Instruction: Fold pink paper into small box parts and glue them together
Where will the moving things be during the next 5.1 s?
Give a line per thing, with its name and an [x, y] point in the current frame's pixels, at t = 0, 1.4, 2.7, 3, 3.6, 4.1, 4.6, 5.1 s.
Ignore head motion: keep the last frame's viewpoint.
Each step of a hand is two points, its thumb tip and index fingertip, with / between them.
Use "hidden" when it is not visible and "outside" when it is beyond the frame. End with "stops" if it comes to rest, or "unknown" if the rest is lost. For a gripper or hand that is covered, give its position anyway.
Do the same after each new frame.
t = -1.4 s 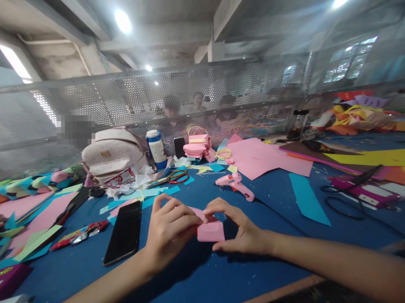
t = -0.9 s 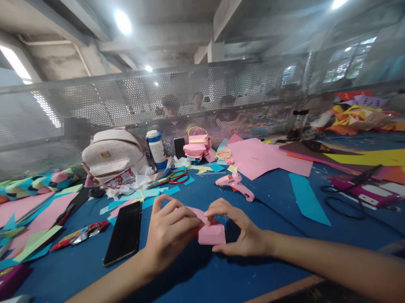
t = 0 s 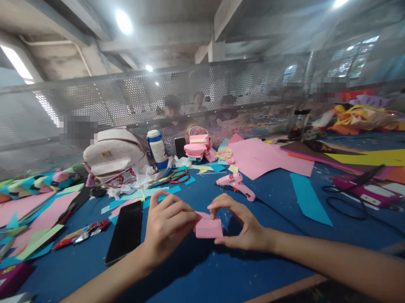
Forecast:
folded pink paper box: [208, 226] [207, 229] [206, 229] [206, 228] [206, 227] [206, 227] [206, 223] [199, 216]
left hand: [198, 213]/[201, 218] [198, 214]/[200, 220] [197, 212]/[199, 219] [197, 211]/[199, 219] [197, 212]/[198, 219] [197, 212]/[199, 219] [196, 210]/[197, 218] [188, 200]/[192, 201]
right hand: [215, 244]/[210, 210] [217, 253]/[201, 219] [217, 251]/[202, 220] [217, 251]/[202, 221] [217, 250]/[201, 219] [213, 252]/[198, 212] [208, 230]/[198, 210] [206, 233]/[198, 212]

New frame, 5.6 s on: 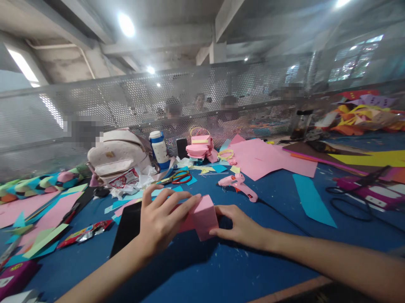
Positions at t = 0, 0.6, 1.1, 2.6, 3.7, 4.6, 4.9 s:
folded pink paper box: [202, 218] [202, 220] [202, 223] [203, 233] [201, 234] stops
left hand: [189, 202]/[200, 196] [189, 201]/[196, 199] [189, 208]/[193, 205] [193, 219]/[198, 216] [192, 215]/[196, 217] [194, 215]/[195, 225] [194, 217]/[198, 215]
right hand: [208, 234]/[200, 214] [209, 236]/[200, 218] [211, 242]/[199, 221] [213, 251]/[201, 233] [209, 251]/[203, 236] [211, 249]/[200, 230] [210, 250]/[200, 230]

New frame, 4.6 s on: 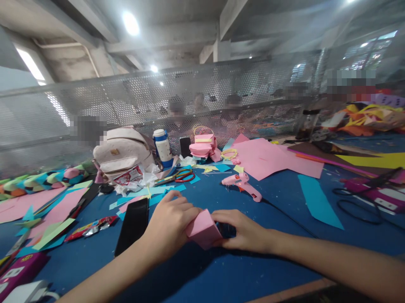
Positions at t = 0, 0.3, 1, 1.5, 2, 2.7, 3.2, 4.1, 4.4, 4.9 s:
folded pink paper box: [203, 230] [203, 230] [203, 229] [203, 230] [205, 231] [204, 231] [204, 229] [199, 220] [196, 220] [195, 219]
left hand: [198, 213]/[199, 223] [198, 215]/[202, 213] [194, 218]/[199, 217] [196, 214]/[205, 203] [195, 209]/[205, 196] [195, 208]/[207, 195] [194, 209]/[198, 202] [187, 204]/[188, 206] [182, 203]/[193, 192] [182, 203]/[188, 210]
right hand: [215, 247]/[204, 228] [214, 248]/[204, 228] [214, 246]/[202, 223] [213, 246]/[206, 228] [212, 246]/[206, 227] [213, 246]/[206, 227] [214, 244]/[203, 223] [217, 223]/[207, 211] [213, 224]/[203, 212] [214, 217]/[205, 208]

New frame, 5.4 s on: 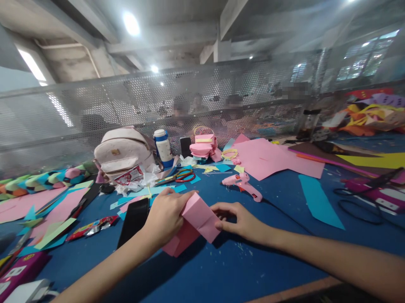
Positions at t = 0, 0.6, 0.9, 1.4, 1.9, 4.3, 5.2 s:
left hand: [180, 207]/[198, 197] [181, 209]/[200, 197] [179, 209]/[201, 186] [181, 202]/[197, 187] [174, 204]/[190, 194] unknown
right hand: [213, 225]/[204, 215] [212, 231]/[204, 220] [212, 231]/[205, 221] [212, 228]/[204, 220] [212, 228]/[204, 219] [213, 221]/[204, 211] [216, 208]/[206, 198]

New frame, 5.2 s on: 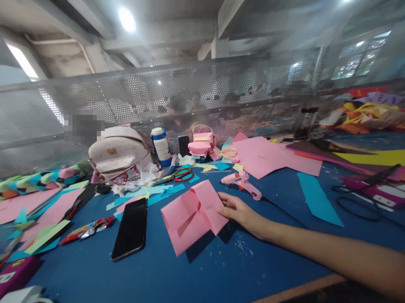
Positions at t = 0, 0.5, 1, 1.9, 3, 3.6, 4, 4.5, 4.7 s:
folded pink paper box: [194, 216] [195, 206] [197, 211] [202, 212] [201, 186] [199, 184] [196, 187] stops
right hand: [216, 207]/[206, 198] [220, 210]/[206, 196] [223, 211]/[218, 193] [198, 220]/[196, 225] [192, 209]/[191, 205] [195, 196]/[202, 205] [194, 205]/[197, 208] [193, 208]/[194, 209] [193, 209]/[194, 210]

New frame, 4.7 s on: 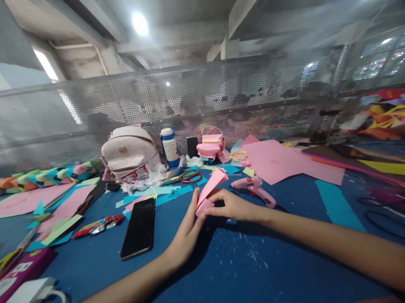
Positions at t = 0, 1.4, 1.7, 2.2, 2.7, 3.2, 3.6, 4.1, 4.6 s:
left hand: [204, 212]/[199, 191] [203, 215]/[204, 193] [205, 217]/[206, 192] [201, 216]/[207, 193] [201, 213]/[204, 207] [201, 211]/[198, 217] [198, 208]/[197, 214] [207, 215]/[200, 199] [204, 213]/[194, 186]
right hand: [203, 213]/[204, 215] [201, 204]/[206, 219] [201, 204]/[205, 217] [201, 202]/[210, 216] [206, 196]/[210, 211] [206, 198]/[207, 212] [204, 198]/[208, 209] [203, 200]/[204, 209] [203, 201]/[203, 209]

